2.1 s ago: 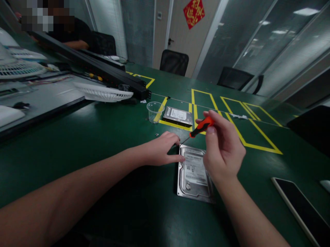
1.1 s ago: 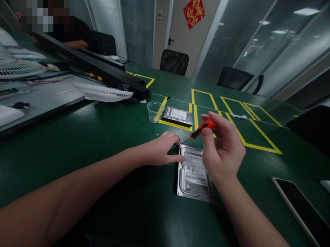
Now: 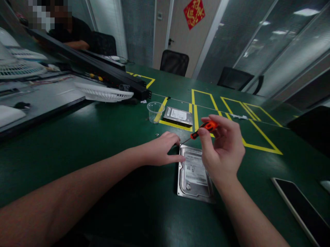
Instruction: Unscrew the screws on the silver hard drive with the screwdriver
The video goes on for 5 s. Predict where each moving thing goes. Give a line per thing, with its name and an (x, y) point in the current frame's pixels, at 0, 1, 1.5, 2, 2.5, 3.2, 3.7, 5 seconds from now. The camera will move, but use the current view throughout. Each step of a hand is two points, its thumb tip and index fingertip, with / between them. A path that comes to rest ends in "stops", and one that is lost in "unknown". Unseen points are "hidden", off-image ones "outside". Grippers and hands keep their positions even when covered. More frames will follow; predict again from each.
right hand: (200, 132)/(210, 116) (205, 132)/(210, 114) (208, 133)/(210, 114) (206, 132)/(210, 114) (205, 131)/(209, 115) (208, 133)/(213, 114) (204, 132)/(216, 112) (211, 131)/(210, 112)

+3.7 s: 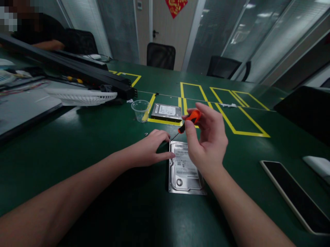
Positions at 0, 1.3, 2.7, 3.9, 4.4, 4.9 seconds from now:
right hand: (188, 127)/(196, 105) (193, 125)/(190, 106) stops

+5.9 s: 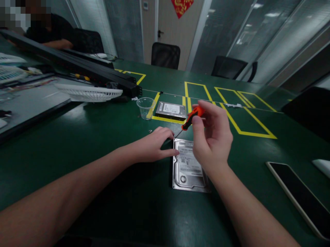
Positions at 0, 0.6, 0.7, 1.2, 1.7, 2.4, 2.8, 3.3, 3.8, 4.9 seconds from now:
right hand: (195, 121)/(198, 102) (199, 120)/(200, 103) (197, 120)/(201, 104) (199, 120)/(199, 103) (202, 120)/(198, 102) (202, 121)/(199, 102) (194, 120)/(198, 103) (193, 121)/(198, 104) (194, 120)/(199, 103) (203, 121)/(197, 102)

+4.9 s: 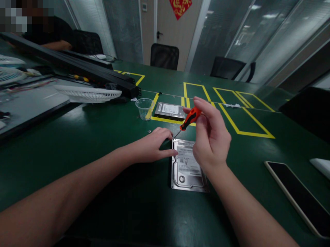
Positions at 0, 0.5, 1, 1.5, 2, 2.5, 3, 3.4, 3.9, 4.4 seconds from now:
right hand: (201, 121)/(194, 102) (198, 120)/(194, 103) (198, 120)/(195, 103) (191, 120)/(193, 105) (189, 121)/(192, 105) (189, 122)/(191, 105) (190, 121)/(193, 103) (190, 120)/(193, 105) (196, 120)/(197, 103) (193, 120)/(196, 103)

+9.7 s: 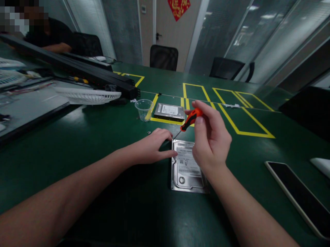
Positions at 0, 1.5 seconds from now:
right hand: (198, 122)/(195, 103) (190, 122)/(191, 108)

